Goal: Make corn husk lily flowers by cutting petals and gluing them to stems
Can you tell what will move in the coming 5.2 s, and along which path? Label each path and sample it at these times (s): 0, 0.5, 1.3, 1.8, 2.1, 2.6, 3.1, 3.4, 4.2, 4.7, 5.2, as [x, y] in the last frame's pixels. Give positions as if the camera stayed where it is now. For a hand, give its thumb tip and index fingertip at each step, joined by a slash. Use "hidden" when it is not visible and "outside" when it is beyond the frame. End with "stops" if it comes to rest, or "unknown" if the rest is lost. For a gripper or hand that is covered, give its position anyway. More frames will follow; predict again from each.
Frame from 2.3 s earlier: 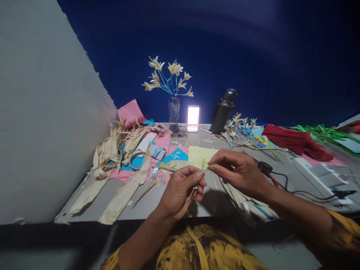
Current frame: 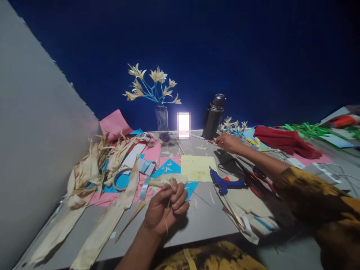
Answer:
thin stem with corn husk petals: [169, 197] [166, 186] [173, 194] [174, 208] [179, 211] [166, 202] [168, 202] [168, 194] [175, 195] [173, 193] [178, 197]
small corn husk petal: hidden [198, 148] [188, 166] [180, 191] [187, 190] [185, 185] [186, 206] [181, 194] [179, 190] hidden hidden
left hand: [173, 190]/[172, 195] [170, 179]/[169, 183] [175, 189]/[175, 192] [177, 202]/[178, 203] [181, 206]/[182, 206] [168, 196]/[171, 198] [171, 199]/[171, 200] [170, 189]/[168, 190] [177, 195]/[174, 193] [174, 192]/[171, 192] [180, 196]/[179, 196]
right hand: [216, 144]/[217, 145] [200, 149]/[199, 146] [188, 171]/[193, 172] [184, 193]/[185, 187] [188, 193]/[189, 188] [184, 193]/[182, 180] [184, 208]/[172, 186] [183, 198]/[178, 186] [176, 196]/[186, 194] [186, 178]/[192, 188] [188, 192]/[180, 192]

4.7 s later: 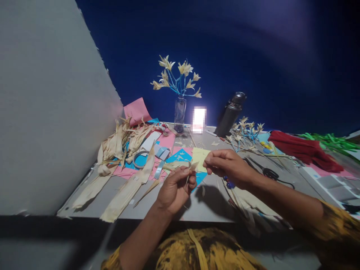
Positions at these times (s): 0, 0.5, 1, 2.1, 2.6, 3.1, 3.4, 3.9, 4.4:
thin stem with corn husk petals: [190, 173] [195, 175] [197, 175] [199, 179] [198, 177] [204, 186] [206, 186] [205, 183] [184, 161]
left hand: [191, 172]/[187, 172] [196, 175]/[195, 176] [198, 176]/[194, 180] [200, 184]/[203, 186] [198, 179]/[196, 181] [203, 186]/[202, 190] [203, 185]/[204, 190] [202, 184]/[201, 188] [187, 161]/[183, 166]
right hand: [204, 160]/[207, 170] [205, 171]/[198, 170] [207, 169]/[207, 173] [208, 173]/[206, 177] [221, 182]/[220, 187] [207, 190]/[207, 188] [207, 189]/[207, 187] [210, 191]/[208, 190] [229, 147]/[228, 153]

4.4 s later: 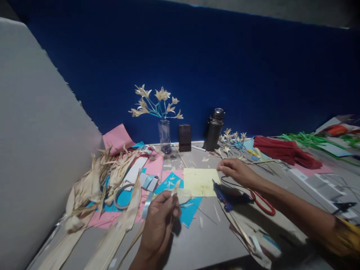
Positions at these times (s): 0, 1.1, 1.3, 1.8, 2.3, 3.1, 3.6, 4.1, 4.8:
thin stem with corn husk petals: [174, 195] [173, 185] [173, 186] [173, 187] [173, 189] [185, 203] [197, 207] [200, 211] [199, 208]
small corn husk petal: [205, 159] [205, 159] [205, 159] [205, 159] [205, 158] [199, 187] [209, 204] [204, 208] hidden
left hand: [176, 195]/[173, 202] [174, 189]/[171, 196] [174, 189]/[170, 196] [175, 189]/[172, 197] [176, 193]/[172, 197] [190, 201]/[187, 205] [192, 216]/[197, 216] [196, 217]/[200, 218] [195, 213]/[199, 216]
right hand: [219, 166]/[219, 173] [196, 147]/[188, 137] [197, 148]/[188, 137] [224, 151]/[226, 149] [208, 158]/[208, 154] [204, 186]/[202, 189] [218, 201]/[222, 207] [212, 205]/[209, 210] [207, 203]/[205, 202]

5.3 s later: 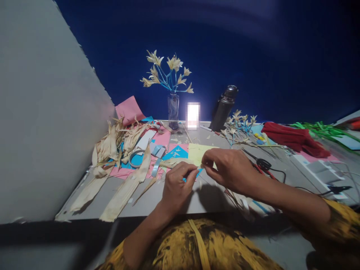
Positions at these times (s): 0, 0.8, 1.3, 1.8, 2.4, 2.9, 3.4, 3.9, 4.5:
thin stem with corn husk petals: [200, 168] [194, 175] [194, 179] [194, 172] [196, 172] [197, 171] [204, 177] [210, 177] [208, 177]
left hand: [196, 171]/[198, 174] [192, 180]/[190, 184] [196, 186]/[194, 184] [196, 174]/[191, 173] [192, 174]/[193, 171] [196, 171]/[194, 175] [201, 175]/[199, 179] [205, 179]/[204, 178] [202, 177]/[202, 181]
right hand: [207, 166]/[206, 166] [199, 181]/[195, 176] [195, 183]/[193, 181] [195, 175]/[194, 177] [195, 173]/[197, 178] [196, 173]/[199, 173] [205, 175]/[204, 176] [209, 176]/[209, 178] [208, 176]/[206, 178]

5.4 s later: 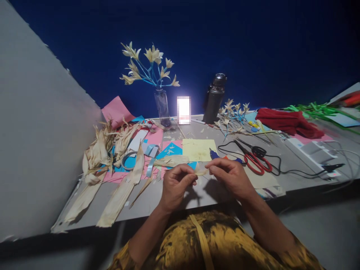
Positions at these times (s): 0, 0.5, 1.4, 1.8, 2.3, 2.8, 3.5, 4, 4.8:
thin stem with corn husk petals: [200, 173] [198, 169] [207, 170] [205, 169] [206, 170] [205, 171] [202, 173] [198, 168] [190, 152]
left hand: [196, 175]/[193, 176] [195, 171]/[192, 172] [204, 171]/[202, 174] [204, 171]/[201, 174] [204, 174]/[203, 175] [203, 175]/[200, 177] [196, 170]/[196, 173] [192, 166]/[193, 169] [188, 154]/[185, 156]
right hand: [210, 167]/[206, 169] [225, 161]/[222, 162] [206, 177]/[206, 169] [204, 172]/[204, 172] [205, 173]/[205, 173] [203, 175]/[204, 175] [230, 162]/[227, 157] [234, 164]/[226, 157] [235, 165]/[227, 158]

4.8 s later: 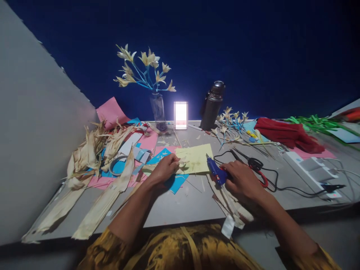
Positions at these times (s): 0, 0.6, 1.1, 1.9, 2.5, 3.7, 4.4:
thin stem with corn husk petals: [182, 161] [192, 167] [194, 171] [197, 176] [197, 177] [182, 167] [199, 191]
blue hot glue gun: [218, 173] [229, 167] [229, 173] [228, 176] [227, 176] [214, 172] [204, 169]
left hand: [179, 164]/[176, 165] [185, 167]/[186, 169] [188, 171]/[189, 173] [192, 175]/[192, 178] [192, 176]/[191, 178] [177, 172]/[175, 173] [195, 191]/[193, 192]
right hand: [229, 179]/[221, 170] [229, 180]/[225, 176] [230, 186]/[222, 183] [229, 189]/[221, 186] [228, 189]/[224, 189] [222, 178]/[216, 172] [203, 185]/[202, 188]

